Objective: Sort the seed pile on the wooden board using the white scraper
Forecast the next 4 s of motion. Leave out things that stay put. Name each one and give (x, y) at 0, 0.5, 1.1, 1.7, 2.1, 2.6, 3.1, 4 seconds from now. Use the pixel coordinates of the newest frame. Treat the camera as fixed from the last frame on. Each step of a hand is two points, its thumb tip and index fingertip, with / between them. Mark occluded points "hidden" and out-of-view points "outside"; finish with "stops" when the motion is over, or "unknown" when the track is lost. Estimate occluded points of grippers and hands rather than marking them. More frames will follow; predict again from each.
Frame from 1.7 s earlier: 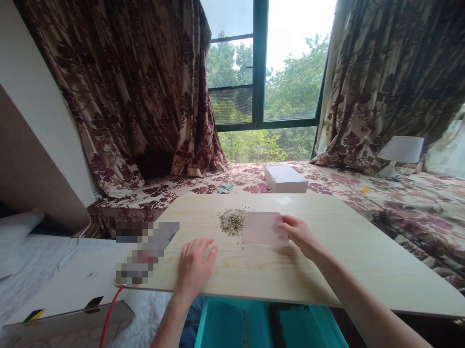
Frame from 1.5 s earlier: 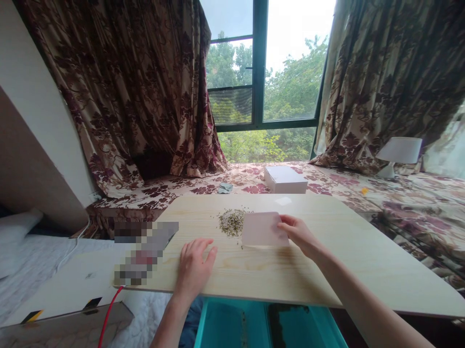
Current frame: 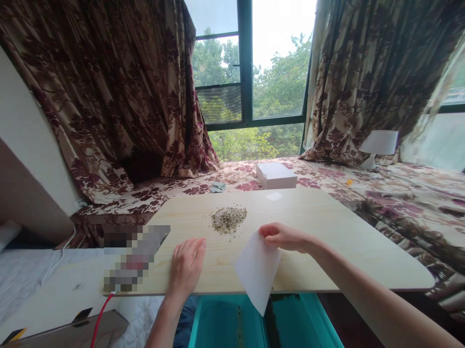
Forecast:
white translucent plastic scraper: (258, 271) (265, 224) (257, 224) (256, 224) (252, 225) (250, 222) (246, 225) (270, 266)
right hand: (269, 244)/(263, 246) (279, 221)/(273, 216) (270, 220)/(264, 216) (269, 221)/(262, 216) (267, 222)/(260, 217) (265, 220)/(258, 215) (259, 221)/(253, 217) (278, 240)/(269, 241)

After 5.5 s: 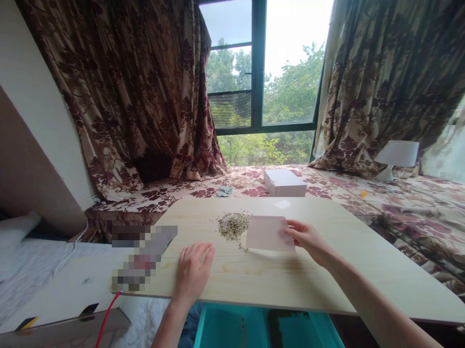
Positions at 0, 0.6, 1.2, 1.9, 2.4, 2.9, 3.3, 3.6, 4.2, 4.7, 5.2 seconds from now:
white translucent plastic scraper: (270, 234) (272, 233) (272, 237) (271, 236) (269, 237) (261, 234) (247, 239) (243, 236) (257, 283) (271, 234) (262, 236)
right hand: (282, 230)/(276, 223) (283, 229)/(278, 223) (283, 232)/(278, 226) (282, 232)/(276, 225) (281, 232)/(275, 226) (275, 231)/(269, 225) (260, 234)/(255, 229) (255, 232)/(250, 227) (268, 257)/(260, 254) (285, 231)/(279, 226) (273, 231)/(269, 225)

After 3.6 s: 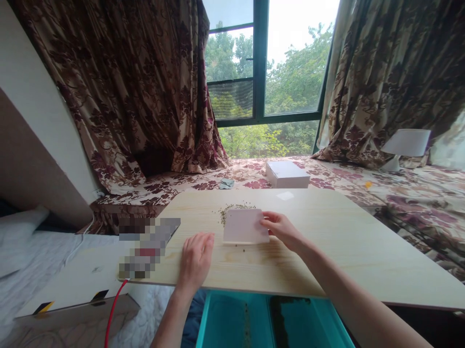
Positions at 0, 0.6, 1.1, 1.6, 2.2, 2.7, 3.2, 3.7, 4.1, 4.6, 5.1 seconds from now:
white translucent plastic scraper: (246, 226) (261, 270) (275, 224) (265, 226) (269, 228) (268, 228) (251, 227) (247, 243) (282, 276) (268, 219) (267, 222)
right hand: (258, 223)/(253, 217) (271, 246)/(263, 244) (288, 221)/(282, 216) (277, 221)/(272, 215) (281, 223)/(276, 217) (280, 223)/(274, 218) (263, 223)/(258, 218) (261, 230)/(254, 228) (290, 247)/(283, 246) (282, 217)/(278, 212) (279, 219)/(274, 214)

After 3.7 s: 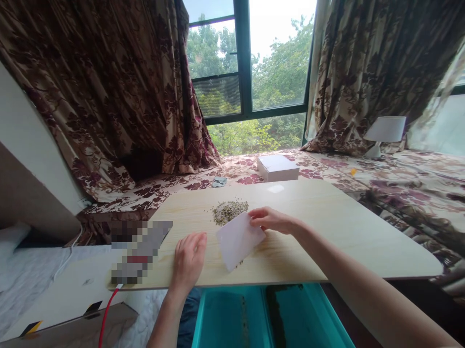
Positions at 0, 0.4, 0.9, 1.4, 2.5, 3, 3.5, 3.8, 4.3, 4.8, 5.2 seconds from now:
white translucent plastic scraper: (240, 239) (274, 267) (260, 213) (258, 216) (253, 221) (257, 223) (242, 221) (238, 226) (266, 263) (270, 218) (269, 219)
right hand: (253, 225)/(246, 223) (280, 238)/(274, 238) (273, 211)/(269, 205) (270, 213)/(265, 208) (265, 216)/(261, 212) (271, 218)/(265, 214) (255, 217)/(250, 212) (251, 220)/(246, 217) (273, 237)/(267, 237) (283, 214)/(281, 209) (280, 217)/(279, 210)

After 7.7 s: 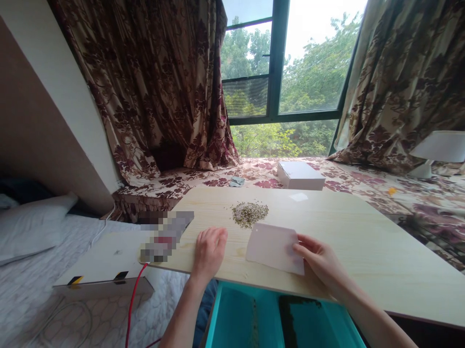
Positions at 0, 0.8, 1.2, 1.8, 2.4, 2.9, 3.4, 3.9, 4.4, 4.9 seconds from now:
white translucent plastic scraper: (275, 248) (273, 228) (268, 259) (289, 210) (286, 216) (291, 218) stops
right hand: (290, 242)/(286, 238) (287, 226)/(284, 222) (286, 244)/(279, 239) (301, 210)/(300, 204) (301, 214)/(299, 207) (307, 216)/(303, 208) (305, 215)/(301, 207) (306, 216)/(302, 207) (303, 214)/(300, 207) (307, 214)/(303, 207)

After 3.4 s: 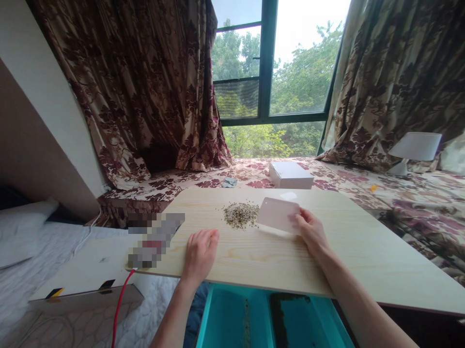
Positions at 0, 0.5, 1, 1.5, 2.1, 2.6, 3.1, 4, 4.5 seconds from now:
white translucent plastic scraper: (279, 216) (280, 215) (277, 216) (280, 216) (278, 217) (272, 215) (271, 214) (264, 215) (261, 216)
right hand: (293, 213)/(289, 206) (294, 214)/(290, 205) (291, 212)/(288, 205) (295, 212)/(292, 205) (292, 214)/(289, 208) (285, 210)/(284, 207) (284, 209)/(282, 205) (279, 213)/(276, 209) (275, 212)/(271, 208)

